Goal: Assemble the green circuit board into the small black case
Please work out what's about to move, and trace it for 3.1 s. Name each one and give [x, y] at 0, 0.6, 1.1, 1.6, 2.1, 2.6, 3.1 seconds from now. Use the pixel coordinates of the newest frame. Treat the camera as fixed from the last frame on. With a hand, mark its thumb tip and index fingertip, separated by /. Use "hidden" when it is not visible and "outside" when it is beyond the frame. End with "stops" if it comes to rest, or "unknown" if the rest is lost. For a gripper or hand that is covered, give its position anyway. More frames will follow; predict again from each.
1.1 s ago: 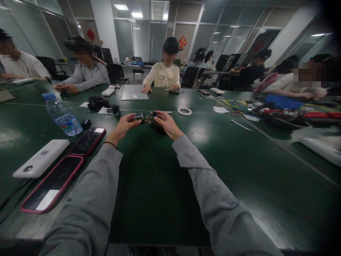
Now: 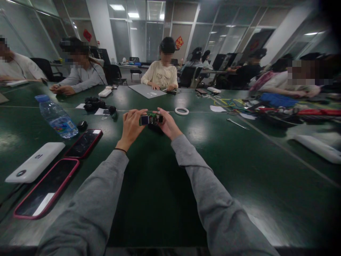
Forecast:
green circuit board with small screen: [151, 119] [146, 119] [136, 120] [137, 130] [137, 134] stops
left hand: [147, 123]/[147, 112] [148, 125]/[141, 116] [134, 122]/[139, 122] [136, 136]/[137, 125] [136, 139]/[138, 128] [133, 138]/[135, 125] [131, 137]/[134, 125]
right hand: [159, 108]/[157, 108] [162, 101]/[157, 106] [165, 104]/[164, 105] [159, 116]/[163, 120] [155, 129]/[158, 119] [156, 132]/[157, 122] [156, 126]/[158, 125]

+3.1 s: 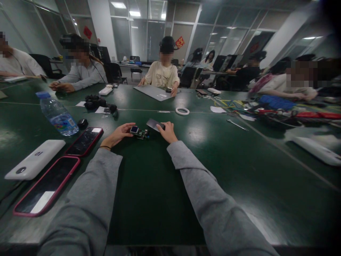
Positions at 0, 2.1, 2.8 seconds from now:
right hand: [157, 126]/[160, 124] [183, 130]/[197, 114] [146, 133]/[147, 131]

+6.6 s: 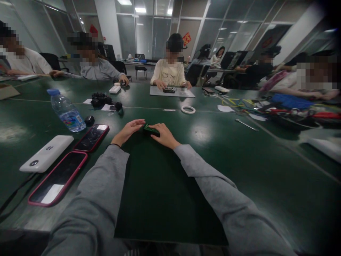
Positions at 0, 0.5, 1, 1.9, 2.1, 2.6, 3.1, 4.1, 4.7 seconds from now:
left hand: [143, 127]/[144, 121] [145, 124]/[146, 123] [151, 118]/[151, 115] [154, 122]/[153, 118] [153, 121]/[152, 119] [154, 120]/[151, 120] [152, 117]/[150, 119] [151, 113]/[150, 120] [154, 115]/[151, 119]
right hand: [152, 136]/[149, 127] [152, 136]/[150, 124] [158, 120]/[152, 117] [158, 121]/[156, 121] [158, 120]/[155, 121] [157, 120]/[155, 122] [157, 118]/[153, 119] stops

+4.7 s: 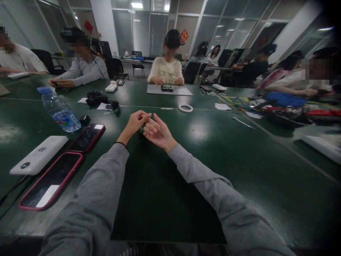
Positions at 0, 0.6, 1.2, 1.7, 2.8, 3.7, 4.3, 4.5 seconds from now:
green circuit board with small screen: [141, 130] [141, 130] [141, 130] [141, 130] [148, 128] [146, 129] hidden hidden
small black case: [142, 134] [142, 134] [142, 134] [142, 134] [151, 129] [147, 127] [150, 126] [149, 125]
left hand: [151, 114]/[148, 118] [145, 108]/[148, 117] [151, 120]/[152, 111] [147, 113]/[150, 110] [141, 128]/[142, 124] [139, 130]/[140, 123] [138, 127]/[138, 120] [137, 126]/[137, 120]
right hand: [153, 115]/[147, 117] [155, 114]/[145, 115] [157, 114]/[145, 115] [157, 113]/[146, 115] [152, 135]/[152, 125] [153, 129]/[153, 123] [155, 130]/[155, 119] [159, 130]/[153, 119]

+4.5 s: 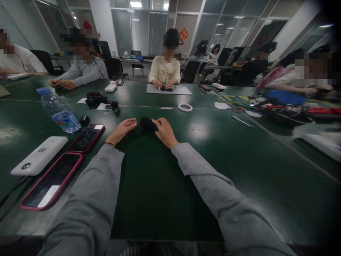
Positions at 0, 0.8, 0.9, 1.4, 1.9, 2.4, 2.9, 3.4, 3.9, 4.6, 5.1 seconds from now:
small black case: [149, 124] [148, 124] [149, 125] [148, 129] [147, 129] [174, 101] [164, 120] [163, 123] stops
right hand: [158, 130]/[153, 119] [152, 129]/[161, 114] [152, 130]/[158, 117] [149, 136]/[155, 121] [149, 135]/[149, 123] [171, 111]/[182, 96] [165, 125]/[167, 116] [163, 128]/[166, 119] [166, 124]/[167, 119] [157, 129]/[153, 126] [161, 129]/[162, 121]

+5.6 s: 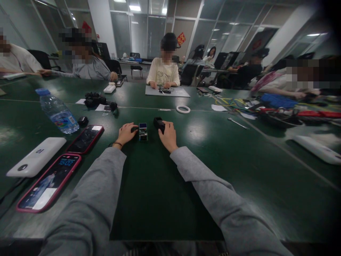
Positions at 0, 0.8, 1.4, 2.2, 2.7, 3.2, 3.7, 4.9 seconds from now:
right hand: [161, 129]/[163, 122] [163, 125]/[163, 126] [161, 128]/[165, 122] [164, 130]/[165, 121] [142, 139]/[140, 132] [151, 134]/[152, 126] [154, 129]/[156, 128] [154, 130]/[155, 126]

